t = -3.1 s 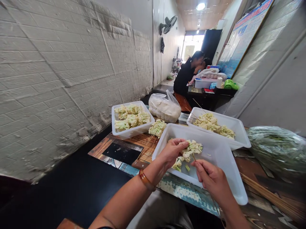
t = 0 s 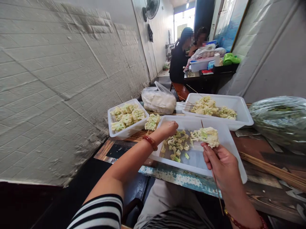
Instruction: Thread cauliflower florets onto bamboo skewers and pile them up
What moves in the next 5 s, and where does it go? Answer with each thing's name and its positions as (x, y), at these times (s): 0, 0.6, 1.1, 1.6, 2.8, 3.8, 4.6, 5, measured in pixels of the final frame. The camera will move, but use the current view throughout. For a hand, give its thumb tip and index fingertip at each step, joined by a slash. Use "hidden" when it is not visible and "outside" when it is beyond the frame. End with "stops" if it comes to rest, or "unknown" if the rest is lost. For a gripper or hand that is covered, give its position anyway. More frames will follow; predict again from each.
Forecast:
bamboo skewer loaded with cauliflower: (205, 137) (205, 136) (204, 137) (204, 138) (203, 138) (190, 140) (187, 142) (187, 143)
small cauliflower floret: hidden (181, 124) (177, 126) (182, 135) (183, 125) (175, 130) stops
left hand: (176, 133)/(176, 133) (182, 126)/(179, 125) (180, 129)/(179, 123) (181, 138)/(184, 135) (185, 123)/(184, 125) (175, 128)/(179, 131) (176, 129)/(177, 131) (176, 129)/(176, 131)
right hand: (203, 147)/(201, 144) (204, 146)/(200, 146) (203, 147)/(200, 145) (203, 147)/(199, 145) (202, 148)/(197, 147) (191, 152)/(188, 153) (188, 154)/(185, 152) (188, 154)/(186, 153)

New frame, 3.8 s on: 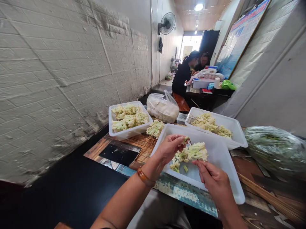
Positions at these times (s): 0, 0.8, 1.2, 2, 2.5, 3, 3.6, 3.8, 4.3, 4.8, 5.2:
bamboo skewer loaded with cauliflower: (196, 152) (193, 154) (193, 154) (193, 155) (193, 154) (191, 153) (195, 152) (201, 151) stops
small cauliflower floret: (185, 139) (184, 139) (184, 139) (185, 142) (186, 145) (187, 146) (192, 145) (201, 143) stops
left hand: (187, 138)/(188, 141) (187, 139)/(186, 141) (187, 139)/(185, 141) (189, 144)/(185, 146) (189, 146)/(184, 148) (183, 136)/(187, 140) (181, 135)/(180, 135) (181, 136)/(181, 135) (181, 146)/(184, 146) (187, 142)/(188, 141) (188, 137)/(185, 134)
right hand: (198, 163)/(192, 164) (194, 165)/(190, 163) (194, 166)/(190, 164) (195, 166)/(191, 166) (195, 165)/(191, 166) (196, 164)/(192, 166) (199, 163)/(194, 167) (205, 162)/(197, 164) stops

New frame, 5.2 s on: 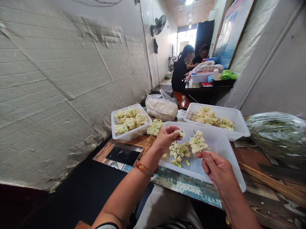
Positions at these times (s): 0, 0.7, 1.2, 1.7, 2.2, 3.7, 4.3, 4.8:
bamboo skewer loaded with cauliflower: (198, 143) (194, 149) (193, 149) (193, 149) (193, 150) (192, 151) (195, 146) (193, 138)
small cauliflower floret: (197, 135) (190, 141) (189, 142) (189, 141) (189, 143) (189, 145) (191, 140) (188, 133)
green-stemmed cauliflower floret: (180, 134) (182, 134) (180, 134) (180, 134) (181, 135) (182, 141) (189, 137) (187, 130)
left hand: (182, 133)/(180, 130) (183, 132)/(180, 132) (180, 133)/(178, 133) (181, 133)/(182, 135) (182, 135)/(182, 135) (185, 141)/(184, 144) (181, 137)/(190, 139) (173, 129)/(178, 130)
right hand: (202, 154)/(197, 157) (196, 156)/(193, 165) (193, 158)/(193, 167) (194, 158)/(193, 167) (193, 159)/(193, 169) (193, 161)/(192, 168) (195, 157)/(192, 162) (197, 156)/(194, 155)

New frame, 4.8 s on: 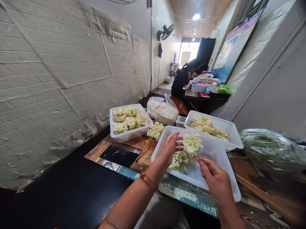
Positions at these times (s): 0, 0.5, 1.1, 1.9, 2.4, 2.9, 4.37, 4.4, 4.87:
bamboo skewer loaded with cauliflower: (192, 144) (196, 141) (161, 127) (157, 128) (155, 127) stops
small cauliflower floret: (192, 139) (192, 138) (154, 123) hidden hidden hidden hidden hidden hidden
green-stemmed cauliflower floret: (191, 136) (191, 135) (154, 120) hidden hidden hidden hidden hidden hidden
left hand: (178, 134)/(181, 135) (181, 161)/(184, 159) (155, 154)/(157, 157) (139, 144)/(139, 149) (139, 147)/(139, 152) (149, 140)/(149, 139) (203, 151)/(199, 149) (204, 151)/(200, 150) (204, 152)/(199, 151)
right hand: (199, 162)/(196, 161) (200, 160)/(198, 157) (156, 138)/(158, 140) (145, 140)/(147, 140) (188, 149)/(185, 148) (217, 158)/(211, 156) (219, 169)/(212, 167) (220, 170)/(213, 169) (258, 173)/(250, 166)

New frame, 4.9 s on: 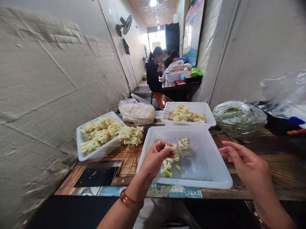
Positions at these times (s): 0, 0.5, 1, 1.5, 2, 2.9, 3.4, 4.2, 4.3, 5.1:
long-stemmed cauliflower floret: (171, 148) (167, 149) (170, 148) (174, 150) hidden hidden hidden hidden hidden (162, 150)
single bamboo skewer: hidden hidden hidden hidden (207, 148) (170, 138) (178, 140) (188, 140) (210, 138) (188, 184)
bundle of bamboo skewers: (282, 167) (282, 167) (282, 167) (280, 176) (280, 171) (258, 160) (275, 174) (252, 176) stops
left hand: (172, 148)/(169, 148) (170, 148)/(168, 148) (170, 146)/(169, 143) (173, 146)/(172, 146) (191, 151)/(189, 154) (157, 146)/(155, 152) (159, 148)/(157, 154) (157, 152)/(160, 154) (155, 152)/(158, 150) (162, 151)/(163, 148)

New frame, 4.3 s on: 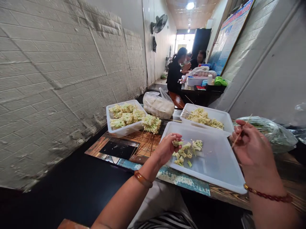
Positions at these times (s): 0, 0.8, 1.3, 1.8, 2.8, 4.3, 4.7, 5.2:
long-stemmed cauliflower floret: hidden (186, 138) (186, 140) (186, 141) (186, 142) (186, 146) (190, 148) (190, 149)
single bamboo skewer: (237, 139) (205, 173) (204, 171) (203, 170) (205, 172) (205, 173) stops
left hand: (180, 138)/(181, 138) (187, 138)/(186, 137) (188, 141)/(187, 140) (189, 141)/(188, 141) (191, 143)/(190, 143) (191, 145)/(187, 147) (195, 150)/(189, 151) (195, 154)/(195, 146)
right hand: (236, 128)/(235, 122) (198, 156)/(189, 150) (193, 155)/(189, 144) (194, 155)/(188, 145) (195, 154)/(190, 145) (195, 155)/(189, 151) (194, 154)/(191, 158) (194, 156)/(192, 160)

